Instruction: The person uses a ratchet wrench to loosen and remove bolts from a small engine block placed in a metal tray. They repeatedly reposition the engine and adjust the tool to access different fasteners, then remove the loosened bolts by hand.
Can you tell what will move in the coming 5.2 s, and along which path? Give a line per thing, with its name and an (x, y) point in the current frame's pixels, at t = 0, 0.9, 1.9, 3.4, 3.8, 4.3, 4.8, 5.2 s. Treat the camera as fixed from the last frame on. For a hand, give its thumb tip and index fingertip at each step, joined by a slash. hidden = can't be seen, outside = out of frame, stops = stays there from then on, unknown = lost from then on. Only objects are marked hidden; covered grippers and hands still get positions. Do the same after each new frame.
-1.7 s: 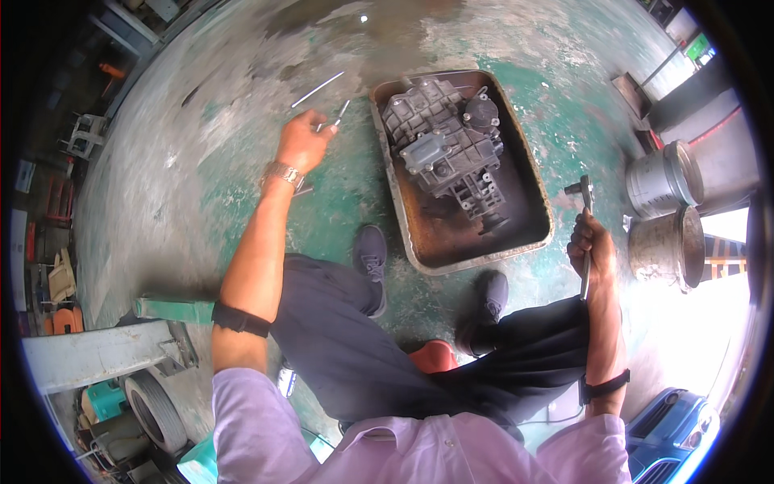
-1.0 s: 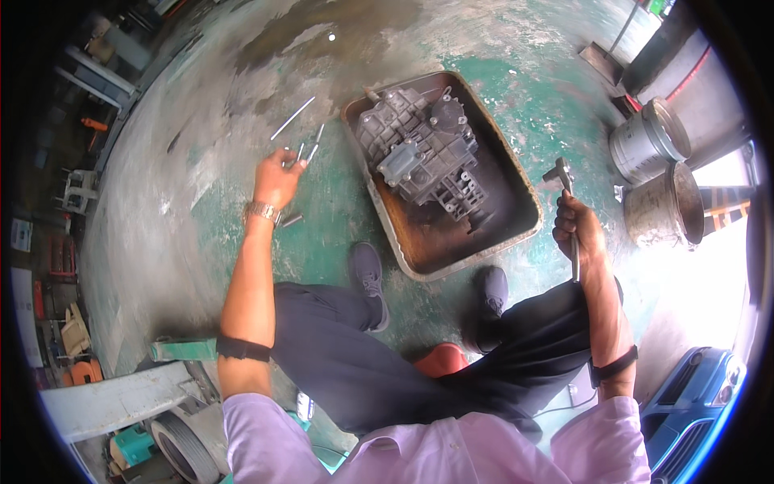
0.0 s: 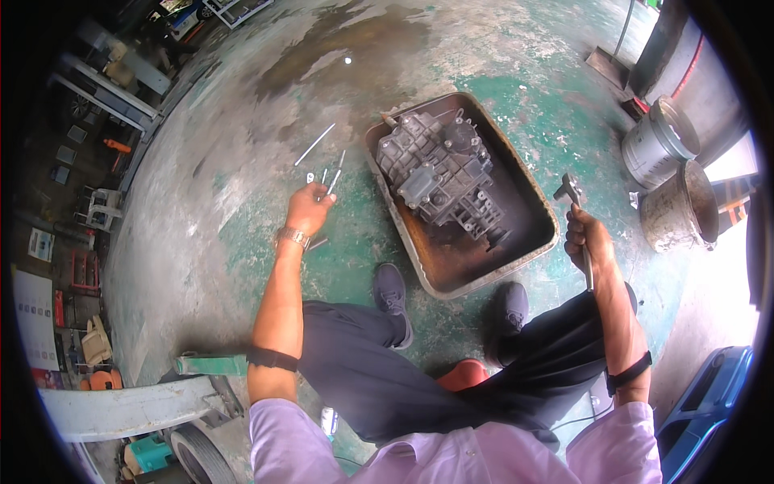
small metal bolt: hidden hidden (328, 199) (418, 186) (422, 183) (414, 185) (418, 181) (422, 184)
left hand: (333, 198)/(324, 191) (337, 202)/(327, 195) (343, 203)/(338, 195) (419, 189)/(416, 183) (425, 182)/(417, 183) (415, 179)/(409, 190) (420, 179)/(414, 184) (429, 184)/(418, 182)
right hand: (575, 204)/(575, 216) (575, 203)/(575, 215) (566, 205)/(567, 215) (577, 214)/(579, 233) stops

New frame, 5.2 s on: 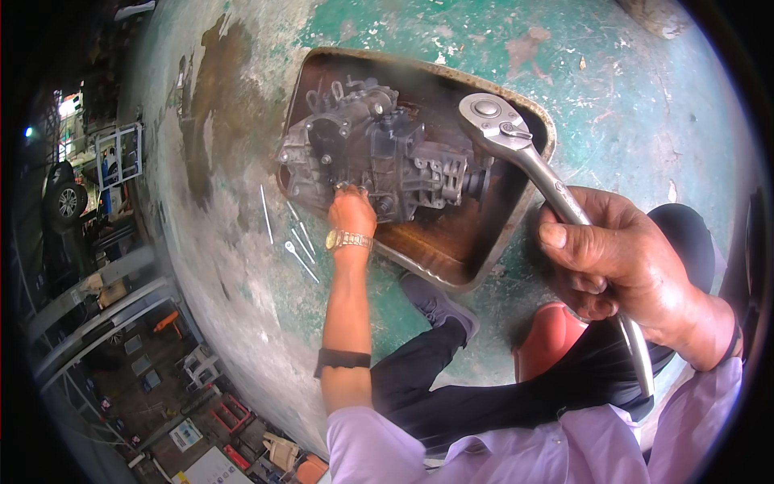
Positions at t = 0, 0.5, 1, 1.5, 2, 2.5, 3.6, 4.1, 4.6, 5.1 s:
large chrome ratchet wrench with socket: (578, 223) (576, 225) (572, 229) (565, 233) (561, 233) (561, 240) (420, 245) (411, 204) (398, 169) (389, 169)
left hand: (365, 187)/(355, 193) (362, 185)/(361, 197) (355, 185)/(366, 203) (364, 186)/(356, 193) (363, 186)/(359, 195) (358, 185)/(369, 201) (327, 183)/(358, 191) (350, 195)/(372, 188) (352, 196)/(363, 191) (350, 193)/(361, 189)
right hand: (542, 228)/(566, 252) (539, 229)/(562, 252) (534, 231)/(556, 255) (526, 235)/(545, 259) (521, 239)/(544, 260) (519, 242)/(538, 261) (453, 251)/(452, 241) (424, 217)/(423, 203) (398, 183)/(401, 170) (389, 174)/(395, 152)

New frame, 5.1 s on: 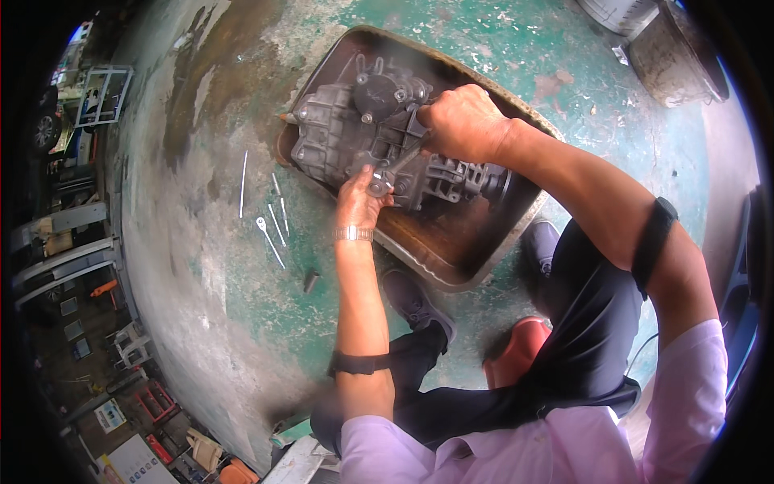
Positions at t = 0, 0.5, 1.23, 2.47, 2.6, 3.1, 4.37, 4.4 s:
large chrome ratchet wrench with socket: (421, 149) (421, 138) (439, 193) (412, 154) (398, 143) (419, 217) (427, 218) (421, 221)
left hand: (367, 166)/(376, 167) (369, 155)/(378, 166) (371, 163)/(377, 175) (332, 179)/(363, 178) (328, 178)/(363, 176) (341, 165)/(362, 172) (330, 164)/(361, 172) (331, 164)/(362, 172)
right hand: (430, 150)/(440, 131) (437, 140)/(445, 123) (460, 207)/(459, 199) (454, 134)/(455, 124) (428, 108)/(434, 98) (450, 239)/(457, 238) (472, 234)/(470, 231) (464, 246)/(465, 243)

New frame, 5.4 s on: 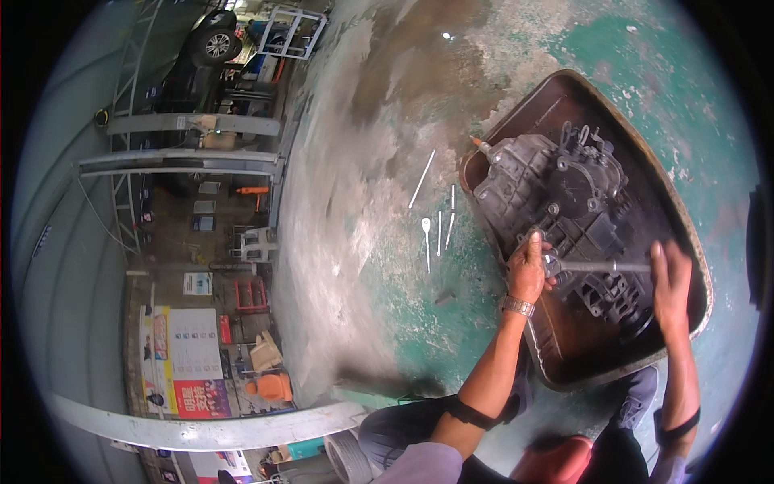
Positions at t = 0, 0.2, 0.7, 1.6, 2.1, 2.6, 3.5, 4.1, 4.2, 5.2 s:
large chrome ratchet wrench with socket: (605, 266) (597, 298) (555, 316) (558, 311) (560, 318) (570, 313) (564, 311) (566, 312) (565, 312) (576, 322)
left hand: (531, 232)/(548, 249) (540, 230)/(551, 249) (543, 236)/(542, 242) (539, 246)/(534, 253) (533, 254)/(533, 255) (549, 246)/(539, 245) (583, 297)/(584, 278) (592, 321)/(594, 304) (593, 321)/(594, 305) (605, 395)/(603, 377)
right hand: (657, 243)/(664, 267) (635, 311)/(640, 326) (561, 346)/(572, 339) (573, 339)/(581, 338) (573, 352)/(581, 355) (587, 346)/(590, 345) (584, 339)/(589, 341) (583, 345)/(581, 329) (583, 346)/(581, 330) (580, 346)/(584, 341)

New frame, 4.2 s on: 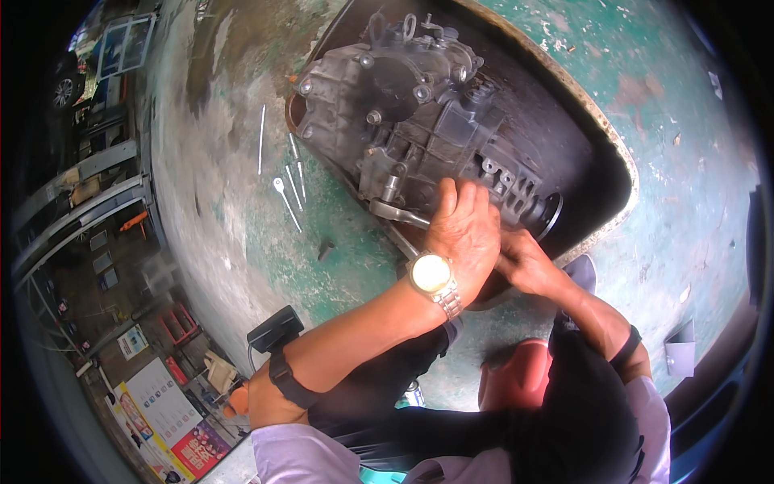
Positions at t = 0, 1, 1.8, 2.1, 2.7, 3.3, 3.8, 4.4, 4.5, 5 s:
large chrome ratchet wrench with socket: (447, 230) (462, 238) (460, 238) (459, 237) (459, 236) (459, 238) (458, 238) (457, 243) (456, 243) (452, 248)
left hand: (484, 232)/(479, 213) (533, 313)/(522, 292) (529, 311)/(522, 293) (528, 309)/(519, 292) (528, 299)/(517, 280) (520, 299)/(520, 290) (521, 299)/(520, 291) (519, 289)/(512, 280) (511, 281)/(507, 281) (370, 199)/(361, 191)
right hand: (484, 262)/(476, 243) (480, 263)/(483, 254) (478, 269)/(477, 242) (480, 270)/(479, 245) (480, 261)/(488, 253) (478, 262)/(483, 250) (479, 265)/(480, 251) (478, 266)/(480, 255) (482, 269)/(478, 253) (485, 274)/(488, 268)

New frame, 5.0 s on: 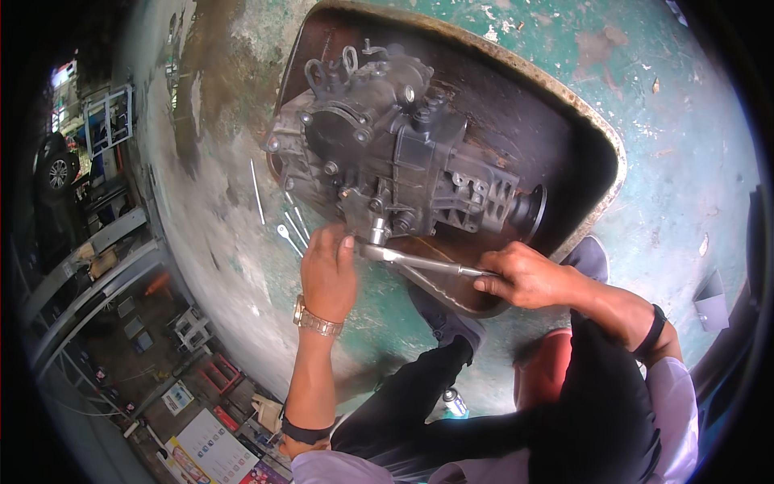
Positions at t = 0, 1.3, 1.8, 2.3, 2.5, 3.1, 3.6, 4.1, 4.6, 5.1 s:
large chrome ratchet wrench with socket: (443, 267) (436, 219) (429, 267) (415, 197) (441, 243) (427, 234) (441, 244) (435, 260) (439, 237) (438, 256)
left hand: (354, 239)/(347, 232) (342, 205)/(364, 206) (349, 196)/(362, 202) (319, 192)/(353, 204) (325, 189)/(353, 202) (317, 188)/(353, 202) (319, 182)/(347, 199) (319, 180)/(346, 197) (311, 179)/(342, 196) (303, 183)/(341, 196)
right hand: (479, 287)/(484, 278) (483, 218)/(483, 207) (465, 301)/(473, 291) (463, 165)/(475, 168) (496, 256)/(499, 253) (478, 254)/(482, 235) (490, 259)/(496, 255) (480, 291)/(483, 274) (494, 248)/(500, 244) (488, 283)/(492, 269)

